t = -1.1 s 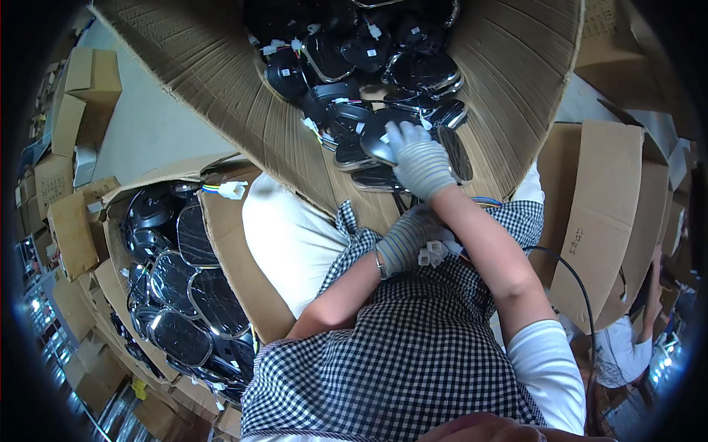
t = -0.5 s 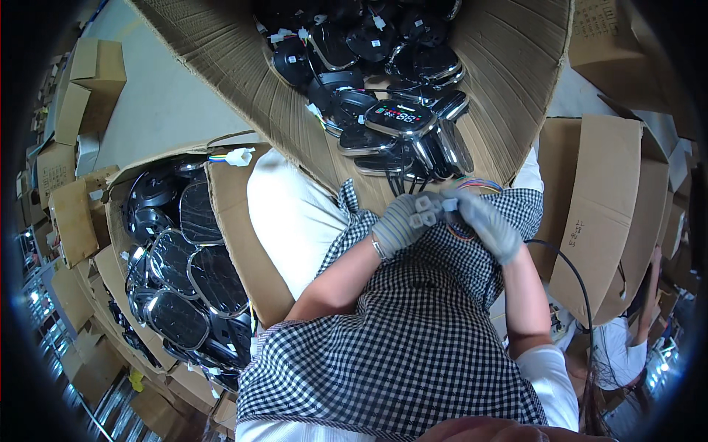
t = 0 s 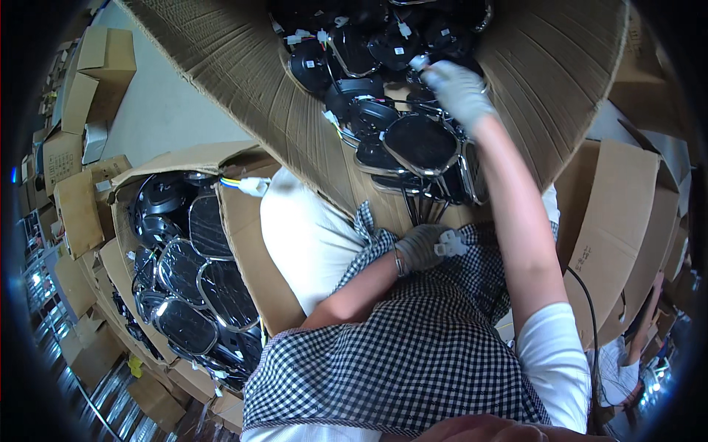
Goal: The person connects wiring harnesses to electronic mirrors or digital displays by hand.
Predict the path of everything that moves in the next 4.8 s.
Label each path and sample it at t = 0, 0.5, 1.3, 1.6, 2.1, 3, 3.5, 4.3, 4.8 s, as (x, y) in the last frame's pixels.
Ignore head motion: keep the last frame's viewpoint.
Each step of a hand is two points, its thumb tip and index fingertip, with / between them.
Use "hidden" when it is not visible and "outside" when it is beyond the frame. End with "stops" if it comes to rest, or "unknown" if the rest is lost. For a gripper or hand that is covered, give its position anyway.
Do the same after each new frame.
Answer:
bunch of black displays with cables: (420, 160) (415, 159) (422, 151) (424, 151) (424, 154) (438, 167) (141, 262) (183, 247) (183, 247)
multicolored wiring harness with white plug: hidden hidden (496, 205) (493, 208) (493, 207) (479, 226) (476, 224) (476, 199) (490, 214)
black oval display with chrome rim: hidden hidden hidden hidden hidden hidden (479, 160) (469, 129) (487, 168)
left hand: (447, 249)/(457, 237) (432, 217)/(435, 205) (444, 218)/(445, 196) (445, 231)/(451, 209) (445, 244)/(454, 223) (408, 137)/(425, 102) unknown
right hand: (428, 79)/(432, 74) (444, 133)/(442, 128) (465, 232)/(465, 221) (469, 239)/(466, 237) (449, 223)/(446, 234) (503, 233)/(489, 225) (489, 226)/(474, 226) (446, 203)/(438, 208) (499, 230)/(482, 234)

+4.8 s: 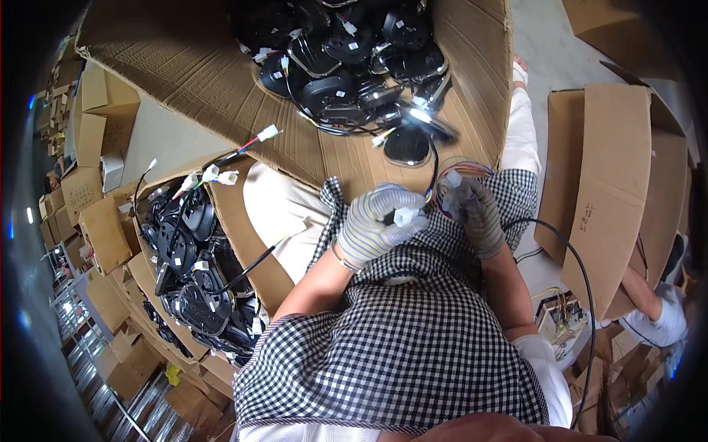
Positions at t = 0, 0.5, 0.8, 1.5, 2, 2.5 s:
multicolored wiring harness with white plug: (457, 172) (461, 185) (455, 181) (471, 141) (471, 141) (458, 185)
black oval display with chrome rim: (427, 122) (409, 162) (399, 173) (389, 161) (384, 157) (395, 160)
black display with white sticker and cable: (409, 61) (409, 61) (409, 61) (409, 61) (376, 58) (362, 153)
left hand: (421, 219)/(419, 199) (410, 233)/(419, 223) (401, 242)/(409, 241) (387, 196)/(393, 190) (378, 190)/(385, 177) (409, 222)/(415, 203)
right hand: (464, 187)/(451, 193) (436, 232)/(439, 223) (418, 246)/(422, 246) (417, 160)/(422, 163) (404, 150)/(407, 151) (448, 221)/(438, 219)

